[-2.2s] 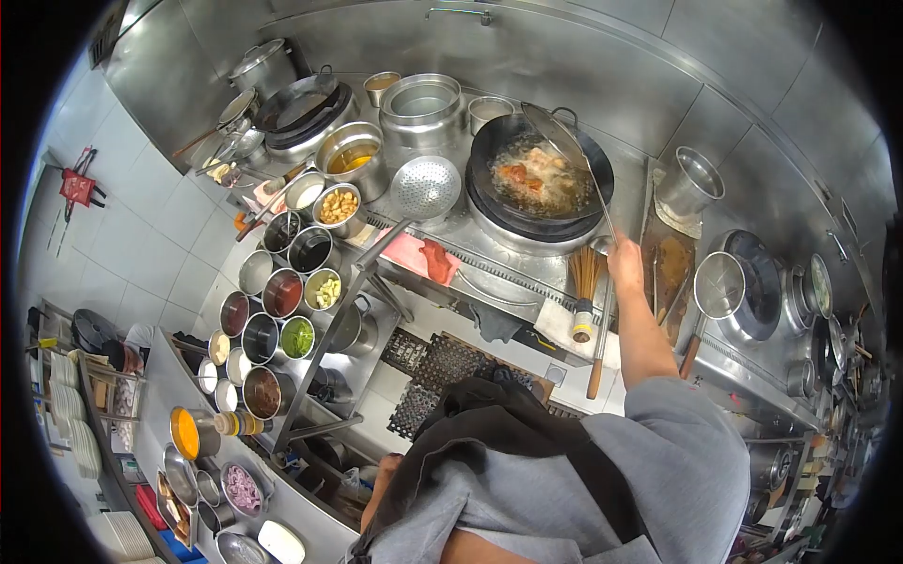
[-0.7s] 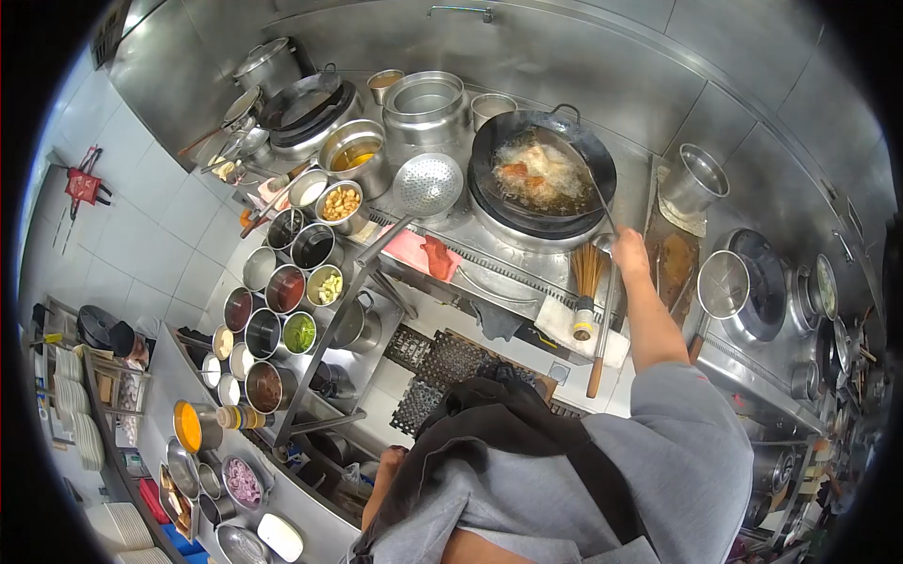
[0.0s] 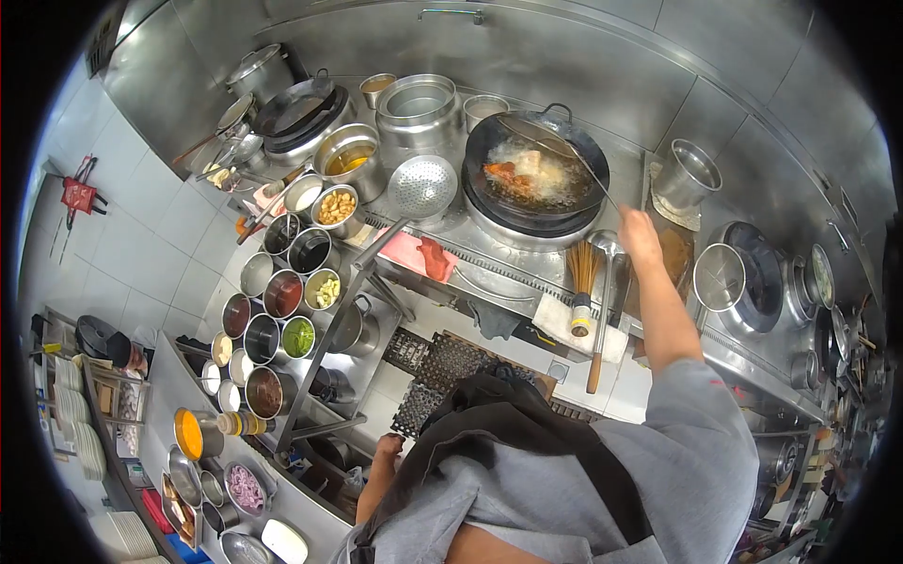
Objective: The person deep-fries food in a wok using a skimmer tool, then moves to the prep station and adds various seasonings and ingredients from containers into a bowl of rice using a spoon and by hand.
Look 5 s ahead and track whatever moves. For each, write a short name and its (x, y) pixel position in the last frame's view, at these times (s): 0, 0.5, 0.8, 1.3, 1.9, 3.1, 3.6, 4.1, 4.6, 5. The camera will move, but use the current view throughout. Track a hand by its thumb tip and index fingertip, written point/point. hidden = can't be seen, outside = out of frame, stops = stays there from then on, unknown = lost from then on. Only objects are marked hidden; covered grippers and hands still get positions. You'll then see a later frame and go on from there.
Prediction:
long-handled mesh skimmer: (542, 137) (557, 157) (583, 168) (562, 176) (547, 133) (546, 133) (551, 143) (537, 137) (543, 122) (542, 158)
left hand: (405, 440)/(404, 438) (414, 462)/(413, 460) (408, 456)/(406, 454) (407, 455)/(406, 451) (406, 456)/(406, 455) (406, 460)/(405, 450) (406, 441)/(406, 439) (405, 442)/(403, 444) (407, 458)/(408, 456) (402, 449)/(403, 450)
right hand: (628, 220)/(621, 208) (649, 222)/(641, 218) (671, 237)/(663, 227) (656, 268)/(648, 252) (616, 219)/(612, 205) (609, 208)/(603, 192) (615, 228)/(609, 218) (615, 229)/(610, 213) (612, 221)/(608, 204) (589, 238)/(584, 219)

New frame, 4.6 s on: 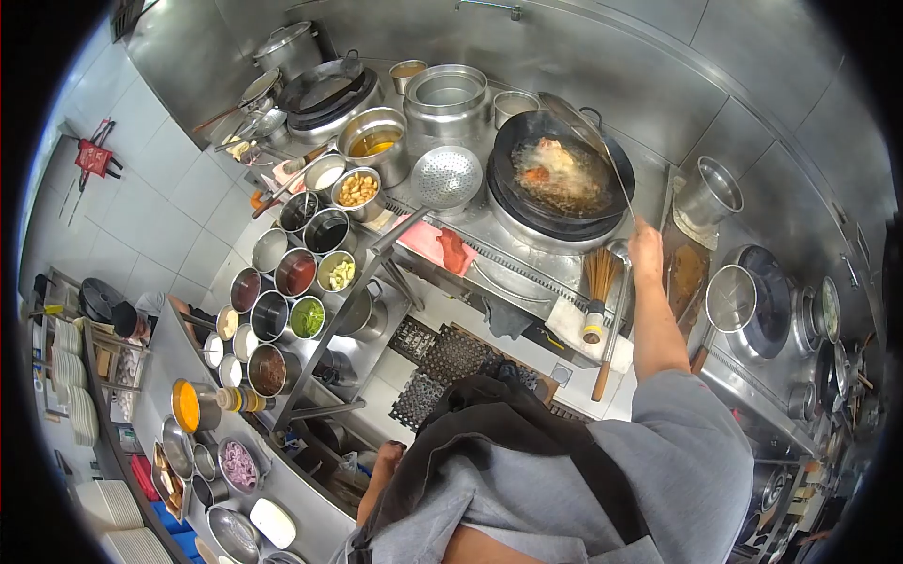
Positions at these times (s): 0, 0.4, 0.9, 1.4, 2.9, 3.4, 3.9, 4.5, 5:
long-handled mesh skimmer: (576, 125) (571, 160) (569, 167) (569, 167) (569, 167) (569, 167) (569, 167) (579, 144) (607, 143)
left hand: (405, 448)/(406, 446) (401, 439)/(402, 440) (402, 453)/(398, 450) (386, 446)/(379, 443) (413, 374)/(411, 375) (400, 411)/(401, 406) (423, 386)/(423, 381) (431, 393)/(434, 390) (411, 405)/(414, 398)
right hand: (637, 232)/(635, 215) (612, 246)/(608, 227) (529, 350)/(528, 336) (548, 353)/(548, 352) (530, 429)/(536, 426) (311, 533)/(303, 506) (592, 343)/(592, 330) (631, 240)/(629, 223) (616, 226)/(613, 226)

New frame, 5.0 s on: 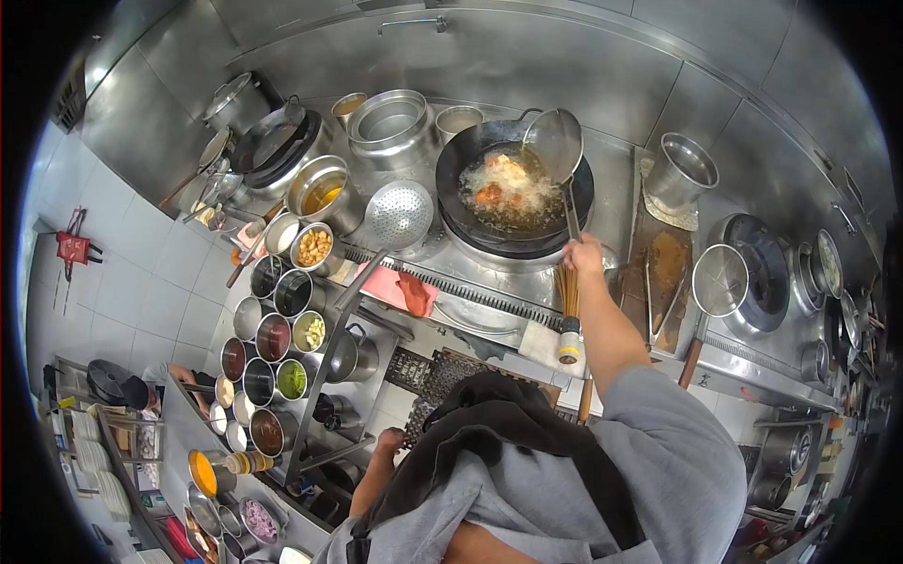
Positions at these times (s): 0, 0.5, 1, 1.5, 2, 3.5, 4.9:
long-handled mesh skimmer: (553, 147) (601, 109) (625, 192) (568, 169) (564, 186) (529, 175) (512, 149)
right hand: (573, 241)/(570, 241) (610, 244)/(616, 230) (632, 282)/(633, 270) (595, 274)/(593, 259) (582, 285)/(587, 274) (615, 304)/(611, 282) (588, 246)/(583, 227)

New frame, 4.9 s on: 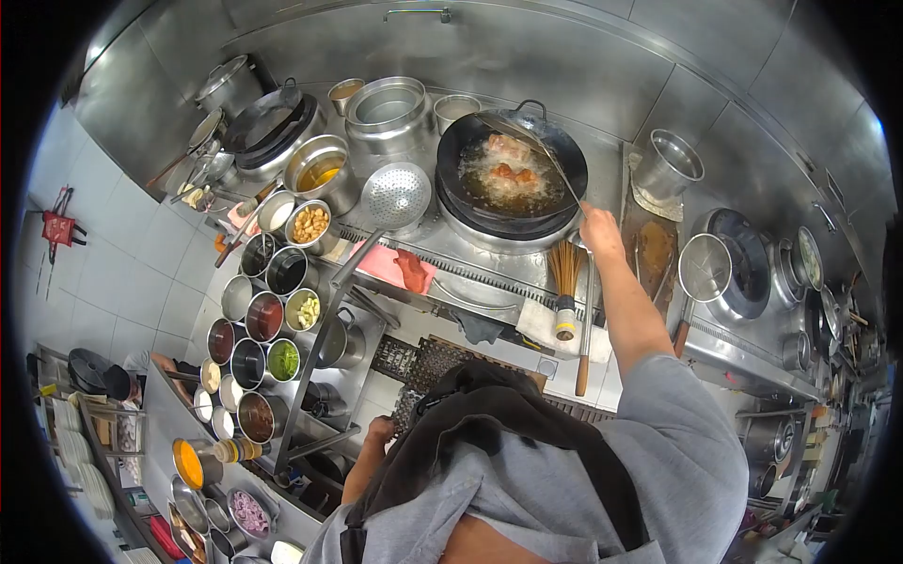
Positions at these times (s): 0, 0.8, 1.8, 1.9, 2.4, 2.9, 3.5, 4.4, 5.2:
long-handled mesh skimmer: (516, 133) (520, 137) (523, 138) (517, 138) (511, 139) (510, 141) (519, 124) (501, 184) (501, 184)
left hand: (397, 423)/(394, 424) (398, 422)/(394, 423) (402, 422)/(400, 421) (402, 423)/(401, 422) (404, 421)/(402, 417) (403, 422)/(402, 420) (403, 423)/(403, 419) (391, 437)/(389, 439) (413, 504)/(413, 502)
right hand: (589, 221)/(584, 204) (589, 231)/(587, 215) (583, 229)/(576, 219) (583, 228)/(575, 216) (588, 236)/(578, 218) (587, 246)/(584, 228) (582, 226)/(578, 209) (522, 295)/(519, 279) (445, 334)/(439, 331)

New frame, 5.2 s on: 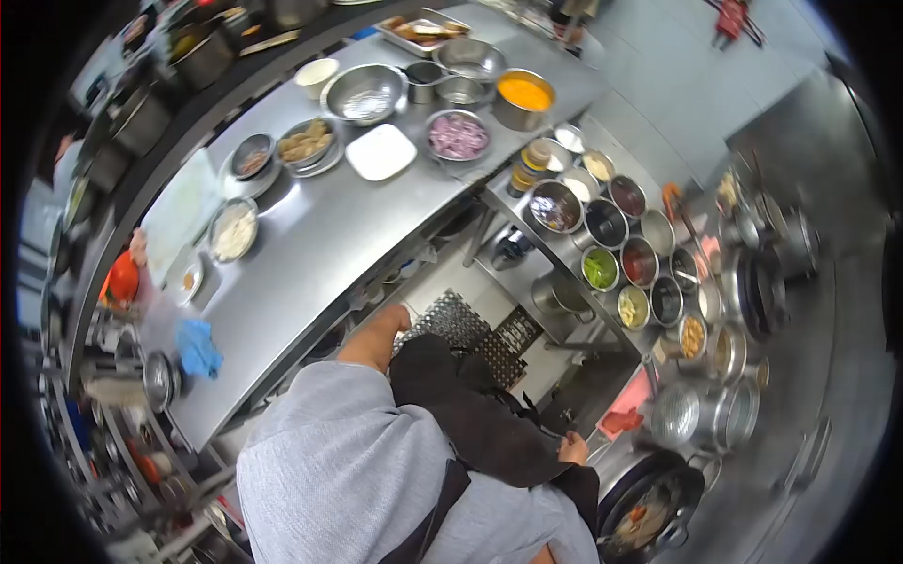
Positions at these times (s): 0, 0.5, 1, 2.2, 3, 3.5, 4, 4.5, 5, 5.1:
steel bowl of white rice: (234, 230) (234, 230) (234, 230) (234, 230) (252, 245) (357, 219) (414, 142) (433, 127) (449, 122) (451, 124)
small metal spoon: hidden hidden hidden hidden hidden hidden (582, 131) (581, 122) (590, 124) (594, 115)
left hand: (403, 325)/(402, 323) (373, 386)/(373, 381) (399, 306)/(399, 296) (255, 244)/(263, 243) (246, 272)/(243, 271) (327, 234)/(326, 230) (395, 153)/(393, 148) (416, 137)/(414, 132) (432, 128)/(430, 123) (434, 129)/(433, 123)
right hand: (565, 439)/(567, 433) (511, 439)/(511, 431) (529, 383)/(530, 378) (490, 304)/(492, 302) (488, 314)/(492, 313) (505, 287)/(507, 292) (582, 143)/(590, 141) (582, 118)/(584, 121) (603, 127)/(601, 130) (607, 125)/(606, 127)

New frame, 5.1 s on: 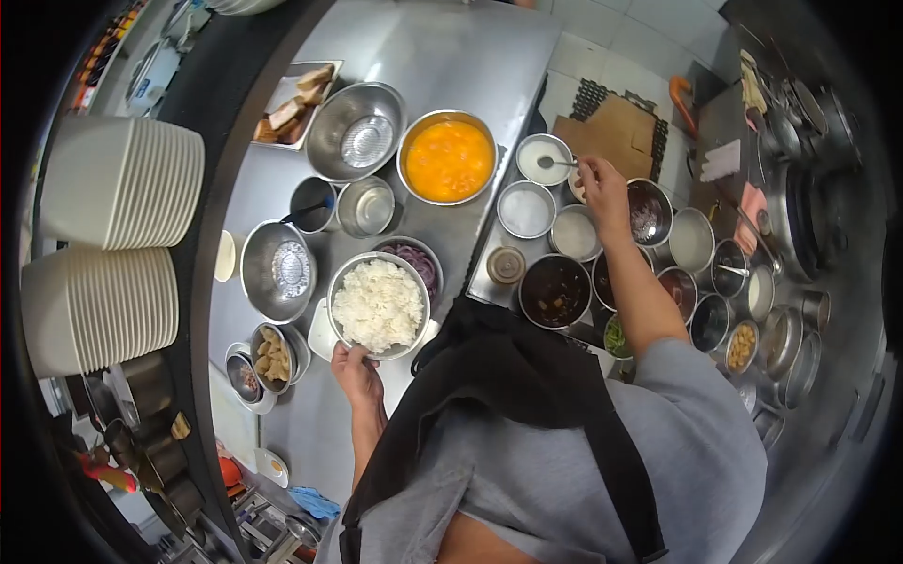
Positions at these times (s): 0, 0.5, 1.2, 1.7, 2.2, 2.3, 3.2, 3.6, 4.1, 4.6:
steel bowl of white rice: (378, 305) (398, 298) (404, 297) (407, 293) (408, 290) (408, 289) (419, 274) stops
small metal spoon: (557, 162) (571, 156) (565, 152) (554, 156) (556, 157) (559, 156) (484, 185) (537, 207) stops
left hand: (364, 347)/(357, 344) (380, 343)/(375, 334) (385, 342)/(381, 334) (386, 336)/(383, 329) (387, 335)/(383, 326) (387, 333)/(383, 325) (397, 312)/(392, 310) stops
right hand: (584, 166)/(583, 164) (584, 164)/(582, 161) (582, 160)/(579, 154) (577, 151)/(574, 152) (595, 156)/(588, 155) (598, 156)/(591, 155) (559, 192)/(545, 185) (561, 204)/(558, 200) (561, 202)/(557, 200) (574, 199)/(568, 198)

